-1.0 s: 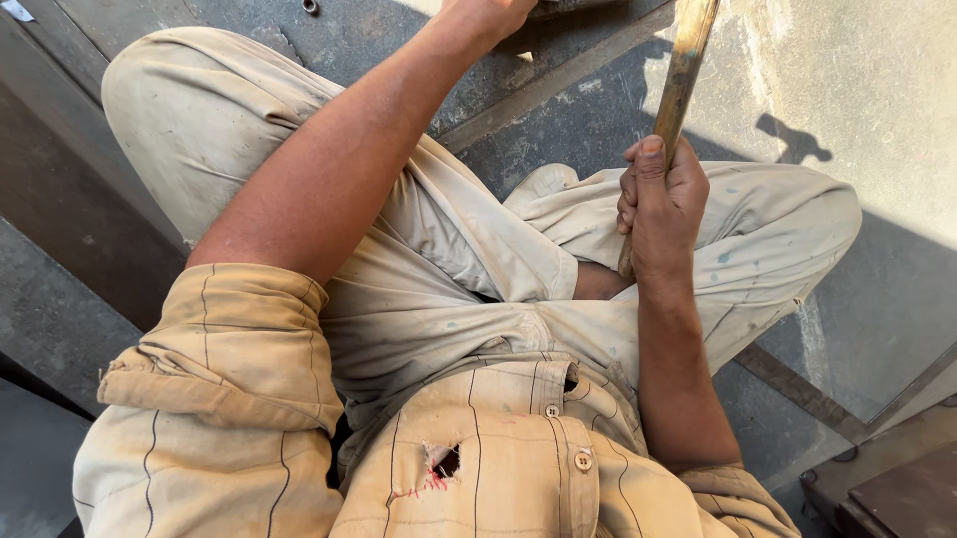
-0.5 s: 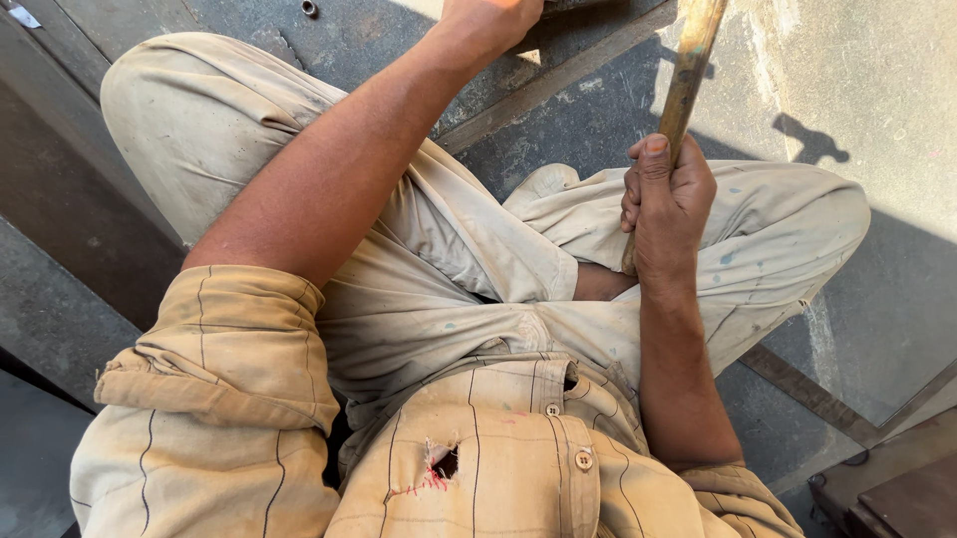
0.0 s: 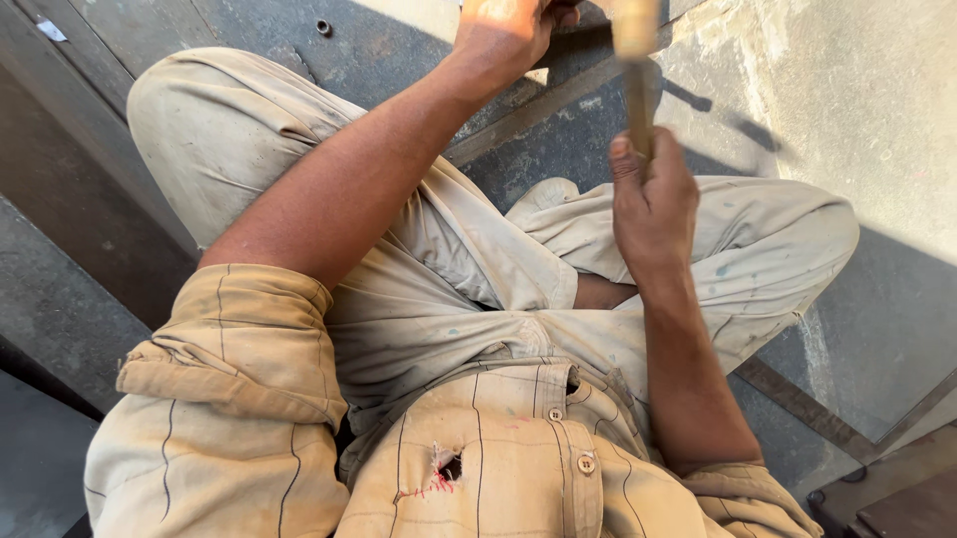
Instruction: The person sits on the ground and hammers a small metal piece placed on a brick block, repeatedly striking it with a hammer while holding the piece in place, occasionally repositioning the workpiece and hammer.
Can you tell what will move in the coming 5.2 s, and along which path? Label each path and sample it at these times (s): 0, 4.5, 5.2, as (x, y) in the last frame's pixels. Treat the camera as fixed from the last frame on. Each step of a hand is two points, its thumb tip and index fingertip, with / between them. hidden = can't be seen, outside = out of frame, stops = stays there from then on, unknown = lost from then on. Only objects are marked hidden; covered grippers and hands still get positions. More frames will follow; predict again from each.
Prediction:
ball-peen hammer with wooden handle: (637, 72) (775, 180) (659, 14)
left hand: (565, 7)/(567, 6) outside outside
right hand: (639, 144)/(629, 156) (713, 117)/(686, 150) (652, 67)/(659, 107)

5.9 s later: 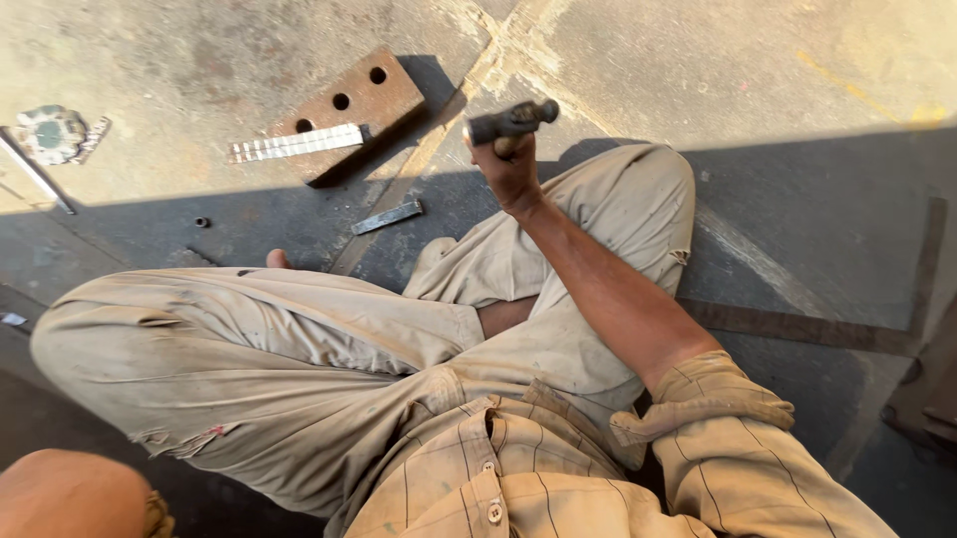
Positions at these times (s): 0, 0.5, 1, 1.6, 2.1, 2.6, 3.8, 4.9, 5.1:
ball-peen hammer with wooden handle: (507, 138) (498, 125) (470, 99) (395, 122) (401, 113) (397, 123) (388, 134) (374, 150) (382, 143)
flat silvery metal strip: (299, 143) (299, 143) (307, 130) (317, 149) (324, 144) (326, 138) (335, 136) (316, 146) (310, 148)
left hand: (224, 366)/(181, 327) (263, 162)/(225, 88) (276, 177)/(282, 180) (291, 177)/(295, 205) (302, 170)/(302, 197) (300, 160)/(297, 188) (308, 156)/(312, 186) (280, 178)/(273, 196) (273, 185)/(268, 201)
right hand: (470, 139)/(471, 139) (452, 124)/(461, 155) (463, 125)/(497, 149) (420, 154)/(451, 164) (426, 155)/(454, 168) (408, 163)/(439, 164) (403, 169)/(432, 171) stops

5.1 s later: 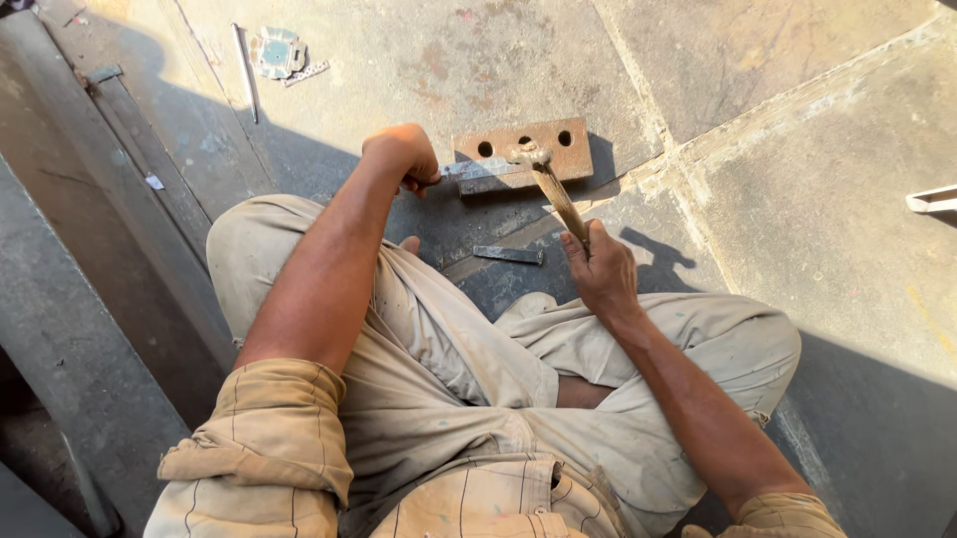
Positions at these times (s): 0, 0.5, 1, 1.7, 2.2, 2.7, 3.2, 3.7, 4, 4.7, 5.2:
ball-peen hammer with wooden handle: (558, 197) (557, 193) (565, 194) (540, 194) (535, 197) (636, 251) (646, 232) (590, 187) (585, 194) (561, 189) (544, 190)
flat silvery metal strip: (481, 167) (479, 168) (489, 170) (507, 168) (508, 170) (435, 115) (465, 161) (484, 167) stops
left hand: (433, 181)/(423, 192) (429, 180)/(420, 191) (441, 182)/(429, 194) (463, 179)/(447, 192) (464, 174)/(452, 183) (454, 105)/(451, 103) (496, 163)/(490, 150) (465, 172)/(442, 178) (474, 180)/(449, 187) (474, 171)/(452, 182) (472, 168)/(453, 180)
right hand: (564, 229)/(581, 239) (567, 229)/(583, 245) (570, 226)/(590, 243) (551, 231)/(568, 243) (546, 229)/(566, 240) (590, 223)/(588, 244) (600, 212)/(595, 232) (590, 215)/(607, 196) (584, 223)/(596, 216) (565, 222)/(582, 198) (557, 228)/(569, 208)

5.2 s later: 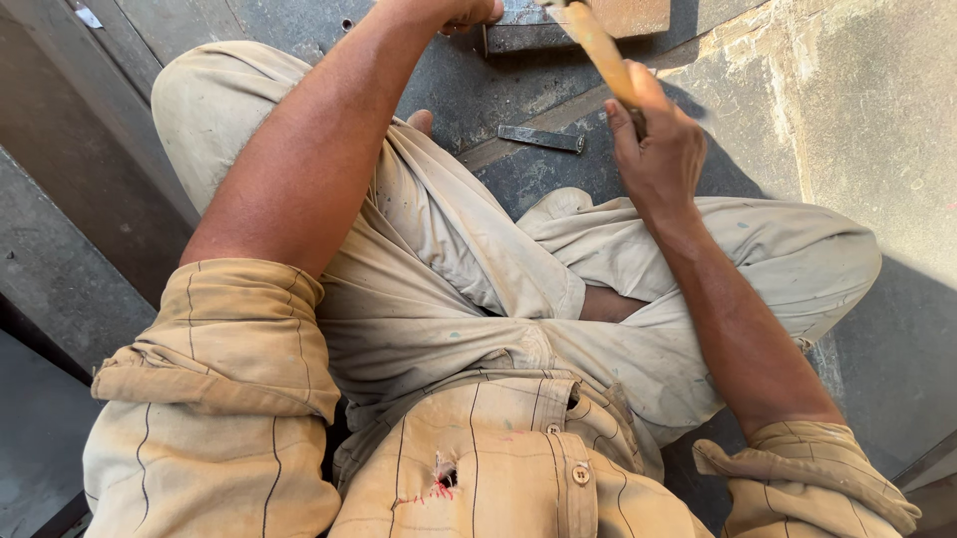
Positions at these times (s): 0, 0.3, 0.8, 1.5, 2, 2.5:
ball-peen hammer with wooden handle: (600, 51) (597, 53) (631, 53) (635, 54) (624, 57) (590, 61)
left hand: (504, 12)/(477, 30) (503, 12)/(475, 26) (492, 18)/(464, 26) (485, 27)/(457, 27) (489, 39)/(461, 32) unknown
right hand: (609, 108)/(630, 79) (605, 106)/(627, 69) (624, 99)/(647, 71) (631, 102)/(658, 74) (626, 109)/(654, 81) (602, 109)/(621, 90)

